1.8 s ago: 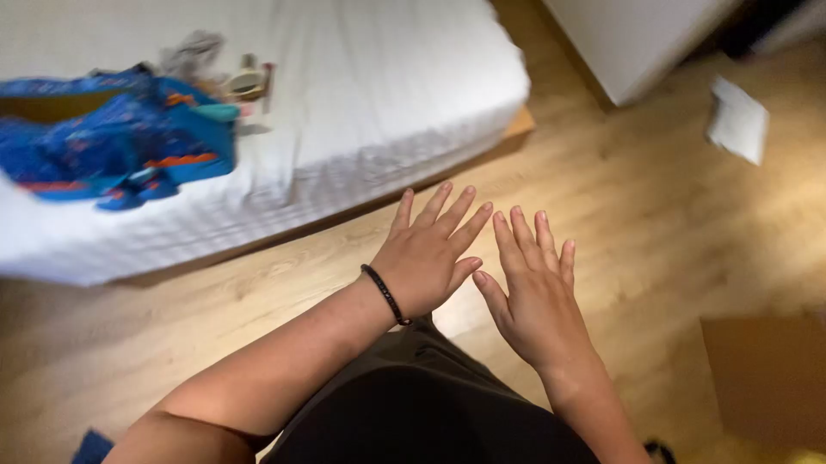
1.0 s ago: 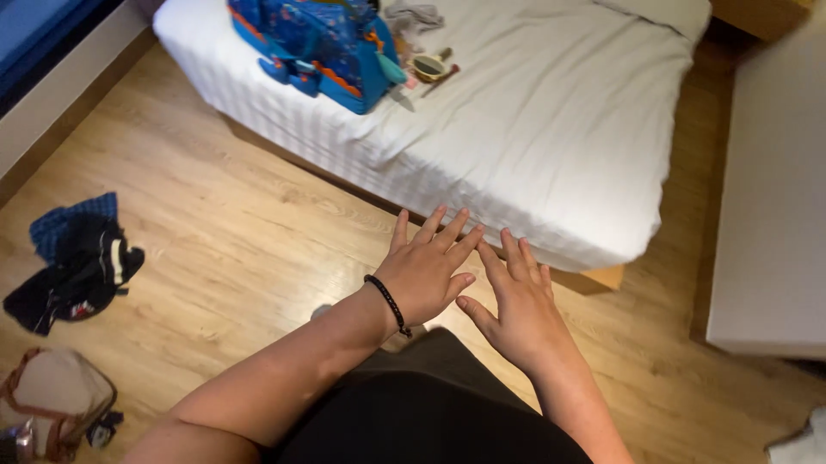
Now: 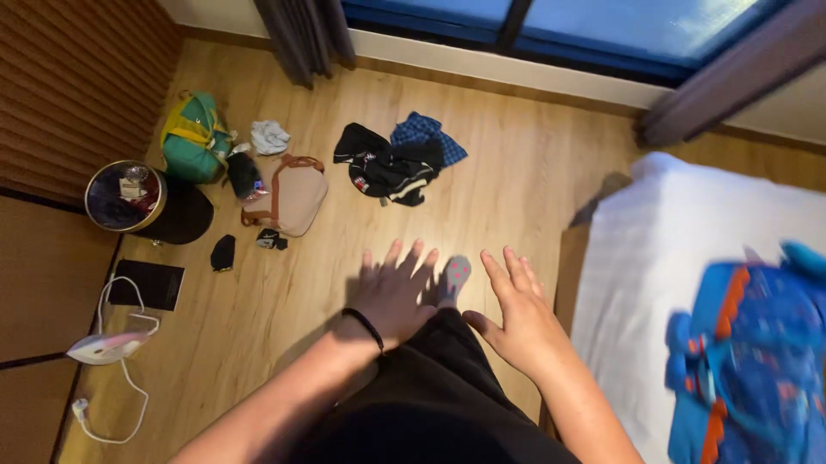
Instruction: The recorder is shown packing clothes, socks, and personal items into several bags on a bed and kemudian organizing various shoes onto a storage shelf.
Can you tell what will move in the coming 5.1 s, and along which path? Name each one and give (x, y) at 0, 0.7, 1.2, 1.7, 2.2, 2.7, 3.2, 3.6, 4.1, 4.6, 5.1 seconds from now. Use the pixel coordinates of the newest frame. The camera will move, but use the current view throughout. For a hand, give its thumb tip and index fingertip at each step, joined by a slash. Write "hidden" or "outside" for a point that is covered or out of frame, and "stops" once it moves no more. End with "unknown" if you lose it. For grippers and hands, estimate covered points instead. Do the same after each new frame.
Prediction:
blue plaid shirt: (427, 137) (415, 113) (419, 143) (525, 187) outside outside outside outside outside outside outside
black jacket with red logos: (385, 165) (373, 146) (372, 165) (448, 199) (664, 389) outside outside stops
left hand: (433, 315)/(434, 252) (394, 164)/(381, 142) (390, 182)/(384, 167) (434, 232)/(442, 226) (713, 408)/(786, 416) outside outside outside outside outside outside
right hand: (466, 318)/(484, 249) (420, 146)/(415, 122) (429, 160)/(431, 153) (537, 203)/(547, 185) outside outside outside outside outside outside outside

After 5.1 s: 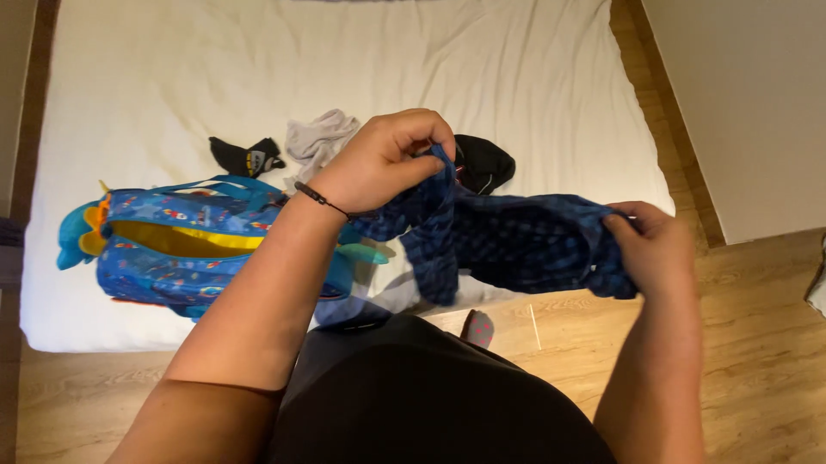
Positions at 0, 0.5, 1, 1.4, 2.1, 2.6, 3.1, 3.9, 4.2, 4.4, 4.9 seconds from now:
blue plaid shirt: (503, 238) (563, 154) (539, 153) (540, 155) (545, 174) (546, 166) (603, 159) (712, 149) (648, 170) (666, 165) (677, 166)
left hand: (441, 166)/(450, 157) (490, 178)/(471, 155) (504, 206)/(484, 197) (502, 200)/(498, 201) (504, 217)/(488, 206) (497, 157)/(493, 153) (629, 198)/(636, 178) (723, 187)/(718, 177) (634, 120)/(624, 117) (599, 132)/(581, 143) (588, 137)/(584, 133)
right hand: (607, 216)/(606, 211) (609, 141)/(609, 117) (566, 213)/(560, 207) (588, 186)/(591, 181) (598, 250)/(595, 247) (582, 244)/(593, 233) (587, 185)/(581, 160) (648, 120)/(650, 98) (641, 171)/(629, 163) (743, 112)/(731, 102) (781, 114)/(781, 113)

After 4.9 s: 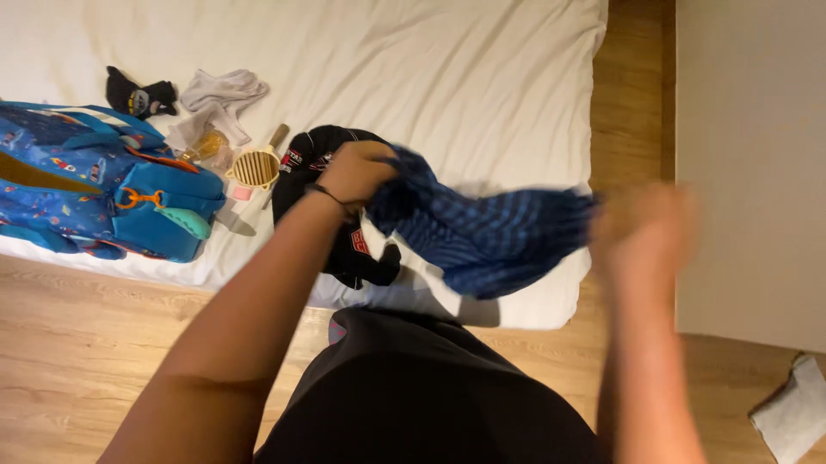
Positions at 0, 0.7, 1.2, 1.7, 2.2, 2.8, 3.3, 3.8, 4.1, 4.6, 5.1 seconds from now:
blue plaid shirt: (484, 235) (484, 235) (453, 178) (438, 194) (418, 210) (424, 190) (429, 254) (452, 223) (432, 218) (421, 207) (423, 199)
left hand: (395, 172)/(396, 167) (464, 241)/(463, 232) (384, 142)/(399, 156) (387, 158)/(400, 165) (370, 143)/(395, 162) (405, 162)/(424, 174) (418, 218)/(404, 234) (435, 192)/(454, 187) (416, 170)/(434, 177) (403, 159)/(414, 179) (377, 147)/(416, 154)
right hand: (617, 208)/(617, 207) (427, 232)/(427, 241) (528, 143)/(548, 139) (498, 169)/(496, 157) (483, 219)/(487, 187) (479, 232)/(489, 181) (487, 254)/(490, 229) (536, 232)/(532, 215) (529, 212)/(511, 206) (505, 221)/(508, 206) (463, 211)/(482, 171)

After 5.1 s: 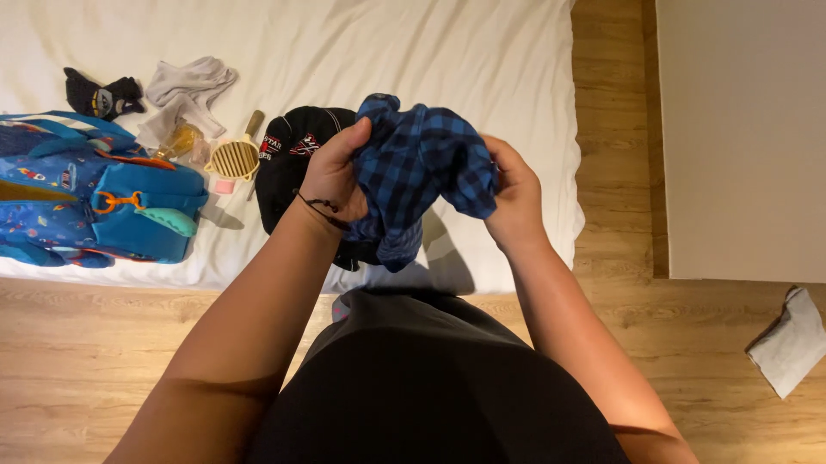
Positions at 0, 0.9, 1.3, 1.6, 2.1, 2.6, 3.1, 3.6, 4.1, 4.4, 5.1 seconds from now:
blue plaid shirt: (416, 170) (391, 190) (392, 195) (417, 192) (414, 177) (413, 181) (447, 202) (450, 238) (443, 274) (444, 252) (195, 288)
left hand: (363, 121)/(403, 124) (387, 156)/(389, 168) (402, 154)/(402, 173) (394, 212)/(365, 196) (369, 109)/(381, 113) (386, 111)/(379, 122) (384, 135)/(355, 153) (430, 189)/(444, 179) (423, 271)/(437, 283) (354, 199)/(372, 203) (138, 281)/(180, 243)
right hand: (458, 178)/(473, 135) (530, 144)/(535, 147) (461, 188)/(448, 196) (523, 151)/(533, 159) (509, 202)/(505, 182) (463, 206)/(477, 197) (508, 230)/(522, 214) (501, 239)/(488, 244) (458, 283)/(438, 227) (463, 240)/(452, 241) (194, 286)/(190, 254)

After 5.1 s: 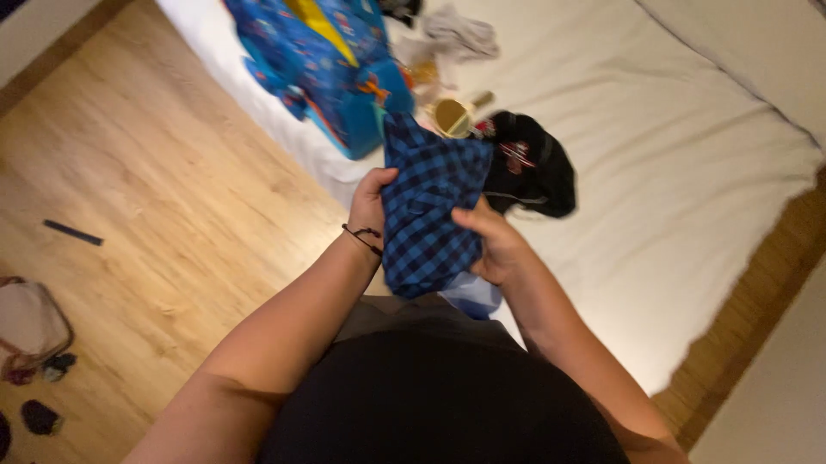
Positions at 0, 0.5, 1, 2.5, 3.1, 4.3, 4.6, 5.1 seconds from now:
blue plaid shirt: (429, 206) outside (347, 43) hidden hidden hidden hidden hidden
blue patterned duffel bag: (323, 64) (306, 33) (333, 55) (309, 42) stops
black, grey and yellow sock: (57, 366) (57, 366) (57, 366) (57, 366) (57, 366) (67, 369) (77, 376) (11, 367)
plain black sock: (40, 418) (40, 418) (40, 418) (40, 418) (40, 418) (72, 373) (60, 367) hidden
left hand: (393, 167)/(433, 162) (275, 93)/(266, 52) (290, 88)/(300, 90) outside outside (70, 372)/(85, 371) (67, 374)/(75, 378) (1, 363)/(8, 372)
right hand: (453, 211)/(448, 180) (358, 20)/outside (372, 47)/(367, 29) outside outside (61, 372)/(44, 375) outside outside

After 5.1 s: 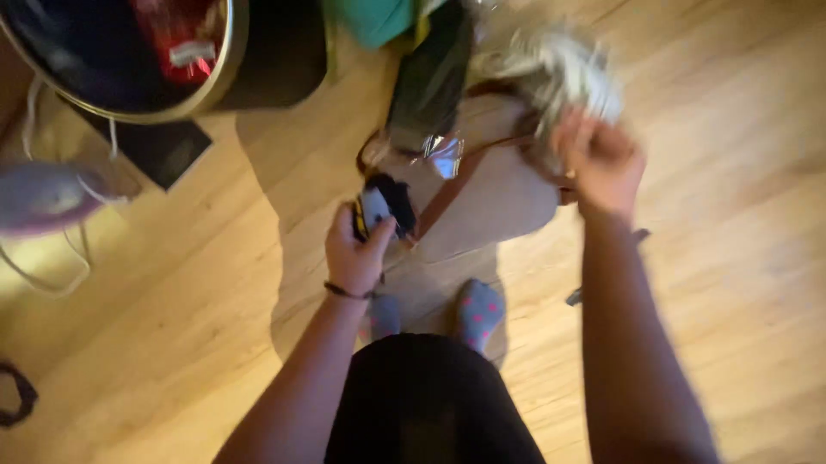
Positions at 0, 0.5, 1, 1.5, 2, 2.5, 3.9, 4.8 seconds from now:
black, grey and yellow sock: (379, 209) outside outside outside outside outside outside outside
crumpled pale grey cloth: (561, 80) outside outside outside outside outside outside outside
left hand: (390, 219)/(369, 217) outside outside outside outside outside outside outside
right hand: (576, 123)/(569, 123) outside outside outside outside outside outside outside

